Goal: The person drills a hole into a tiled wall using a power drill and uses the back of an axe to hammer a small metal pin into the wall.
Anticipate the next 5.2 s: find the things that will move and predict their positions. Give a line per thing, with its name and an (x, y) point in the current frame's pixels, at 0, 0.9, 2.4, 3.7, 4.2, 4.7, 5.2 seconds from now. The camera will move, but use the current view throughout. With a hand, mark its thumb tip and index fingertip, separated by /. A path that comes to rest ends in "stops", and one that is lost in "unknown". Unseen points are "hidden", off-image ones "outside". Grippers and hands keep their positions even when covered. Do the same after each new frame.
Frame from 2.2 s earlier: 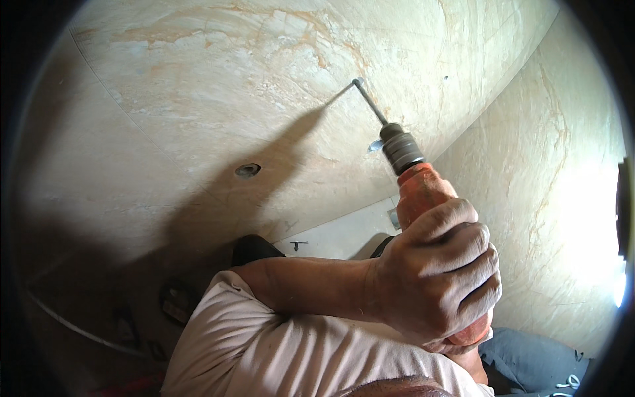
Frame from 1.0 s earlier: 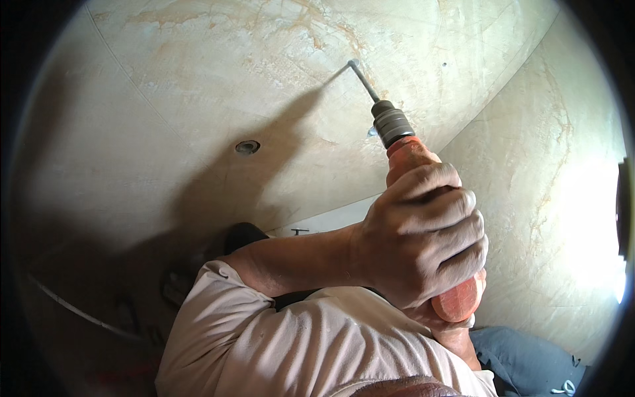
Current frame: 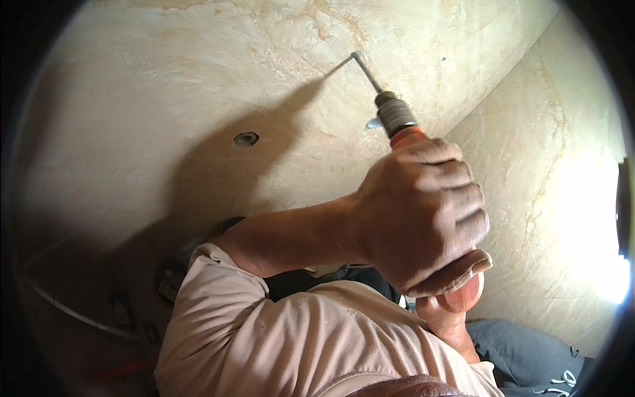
orange power drill: (412, 141) (420, 145) (430, 156) (430, 151) (426, 159) (413, 160) (425, 149)
left hand: (480, 272)/(459, 227) (482, 252)/(474, 219) (483, 264)/(476, 232) (482, 253)/(473, 228) (468, 264)/(475, 225) (444, 270)/(458, 236) (450, 270)/(463, 232)
right hand: (415, 266)/(434, 245) (412, 268)/(460, 225) (421, 261)/(452, 232) (430, 261)/(446, 240) (447, 260)/(461, 239) (433, 268)/(449, 247) (434, 258)/(450, 232)

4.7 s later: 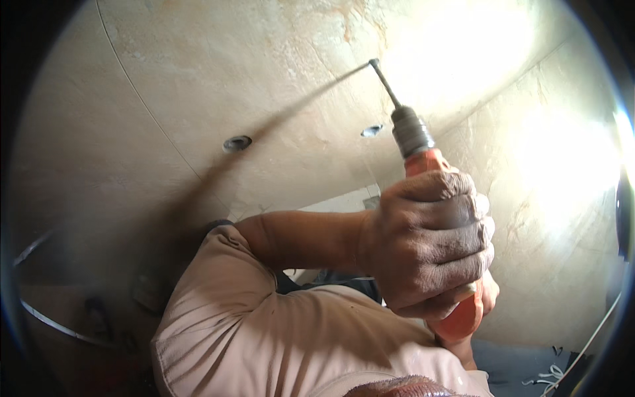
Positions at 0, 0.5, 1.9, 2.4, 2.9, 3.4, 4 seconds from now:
orange power drill: (425, 166) (436, 155) (457, 128) (434, 139) (438, 120) (449, 138) (431, 123)
left hand: (463, 278)/(477, 245) (470, 278)/(482, 241) (508, 230)/(510, 192) (485, 241)/(486, 209) (492, 218)/(491, 184) (493, 248)/(497, 208) (494, 239)/(483, 200)
right hand: (435, 273)/(451, 252) (437, 264)/(454, 239) (468, 230)/(475, 222) (447, 241)/(457, 231) (442, 231)/(454, 218) (441, 246)/(457, 230) (444, 245)/(462, 226)

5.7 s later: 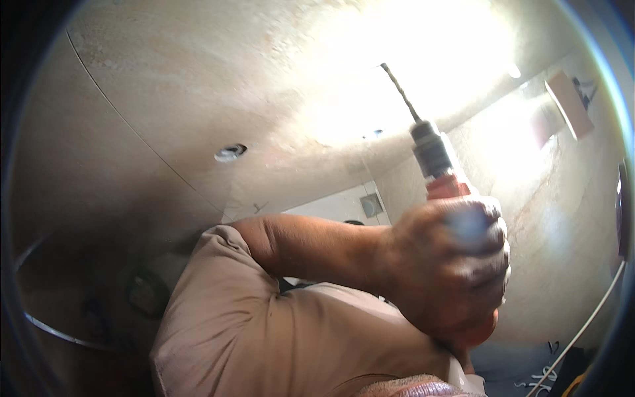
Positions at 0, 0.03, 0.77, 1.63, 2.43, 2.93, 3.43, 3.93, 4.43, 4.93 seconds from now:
orange power drill: (447, 189) (444, 182) (439, 193) (434, 169) (426, 154) (440, 171) (443, 167) (451, 183) (458, 192) (447, 183)
left hand: (480, 300)/(486, 270) (480, 301)/(486, 270) (474, 299)/(479, 268) (484, 280)/(480, 258) (484, 258)/(475, 244) (484, 273)/(484, 255) (495, 273)/(481, 267) (488, 283)/(489, 266) (488, 285)/(485, 271) (486, 284)/(480, 266)
right hand: (422, 282)/(445, 263) (422, 283)/(445, 264) (427, 283)/(447, 267) (433, 274)/(451, 259) (430, 274)/(446, 262) (433, 271)/(447, 261) (433, 278)/(446, 270) (429, 283)/(440, 276) (429, 279)/(443, 271) (426, 273)/(440, 262)

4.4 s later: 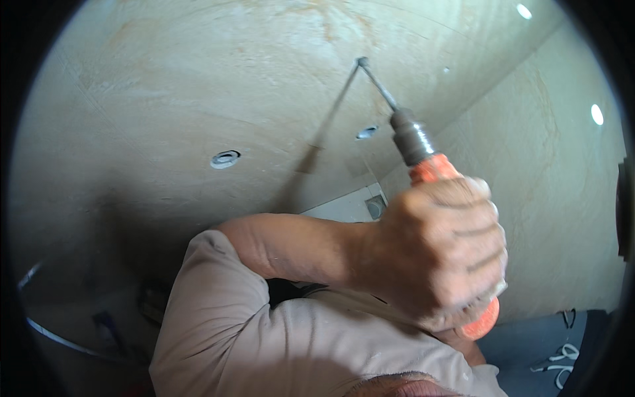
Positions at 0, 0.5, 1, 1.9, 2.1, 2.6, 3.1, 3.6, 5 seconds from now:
orange power drill: (435, 171) (417, 162) (398, 147) (417, 153) (412, 149) (425, 155) (411, 156) (440, 216) (304, 268)
left hand: (477, 270)/(470, 254) (471, 269)/(461, 250) (467, 261)/(446, 247) (467, 265)/(459, 252) (469, 261)/(459, 248) (472, 269)/(462, 251) (471, 264)/(455, 251) (467, 222)/(461, 213) (311, 256)/(301, 252)
right hand: (416, 268)/(430, 258) (413, 262)/(426, 248) (404, 268)/(418, 251) (408, 275)/(422, 254) (412, 275)/(427, 253) (410, 272)/(427, 248) (406, 271)/(425, 243) (416, 253)/(435, 223) (316, 294)/(322, 282)

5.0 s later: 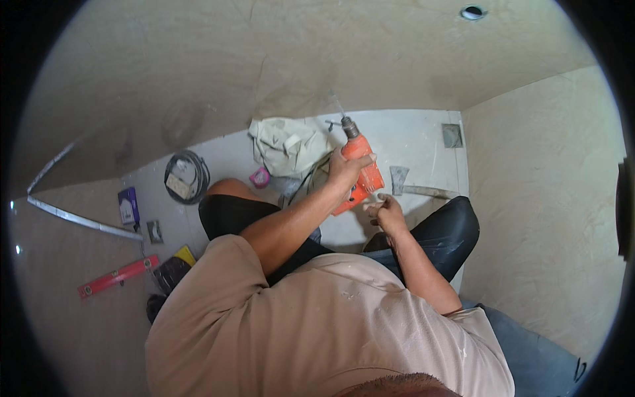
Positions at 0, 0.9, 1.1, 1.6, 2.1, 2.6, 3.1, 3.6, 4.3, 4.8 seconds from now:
orange power drill: (361, 169) (334, 173) stops
small axe: (409, 186) (408, 178) (414, 178) (411, 176) (408, 178) (411, 179) (411, 180) (414, 169) (408, 179) (403, 186)
cream cloth tool bag: (290, 145) (290, 145) (290, 145) (290, 145) (290, 145) (297, 136) (283, 130) (283, 130) (283, 130) (252, 148)
pink tape measure: (260, 178) (260, 178) (260, 178) (260, 178) (260, 178) (260, 178) (260, 178) (224, 187) (220, 194) (220, 194)
left hand: (373, 158)/(363, 150) (348, 181)/(333, 163) (349, 175)/(339, 162) (303, 147)/(301, 145) (296, 169)/(286, 171) (264, 118)/(263, 120) (253, 150)/(251, 145) (235, 188)/(222, 180) (274, 166)/(265, 146) (226, 151)/(219, 151)
right hand: (364, 205)/(374, 195) (407, 170)/(413, 172) (415, 178)/(422, 177) (417, 184)/(419, 176) (416, 188)/(418, 177) (414, 188)/(417, 181) (413, 191)/(416, 181) (415, 191)/(416, 185) (417, 190)/(422, 188) (403, 200)/(409, 194)

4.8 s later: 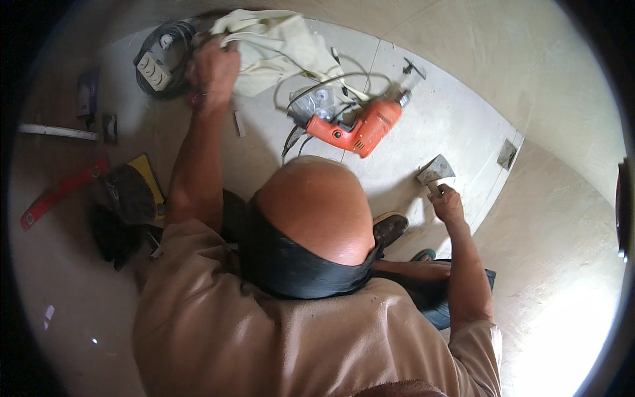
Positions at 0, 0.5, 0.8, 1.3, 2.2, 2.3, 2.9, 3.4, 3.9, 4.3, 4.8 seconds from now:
orange power drill: (367, 129) (367, 129) (367, 129) (311, 97) (249, 95) stops
small axe: (437, 179) (436, 177) (434, 178) (437, 173) (442, 152) (437, 147) (454, 122) (495, 79) (464, 87) (443, 93) (443, 122)
cream cloth tool bag: (273, 50) (200, 76) (170, 90) (198, 62) stops
small metal pin: hidden hidden hidden hidden hidden hidden hidden hidden (301, 215) (333, 214) (453, 210)
left hand: (234, 43)/(221, 39) (174, 92)/(161, 94) (161, 82)/(149, 84) (311, 138)/(306, 105) (225, 125)/(232, 109) (234, 137)/(240, 122) (262, 233)/(256, 227) (256, 243)/(255, 244) (315, 218)/(310, 219) (284, 212)/(280, 209) outside
right hand: (430, 194)/(438, 190) (430, 193)/(437, 184) (431, 194)/(438, 184) (437, 190)/(443, 183) (445, 169)/(450, 157) (451, 159)/(452, 148) (476, 140)/(471, 133) (468, 90)/(476, 95) (472, 85)/(477, 90) (457, 110)/(461, 107) (458, 140)/(463, 137)

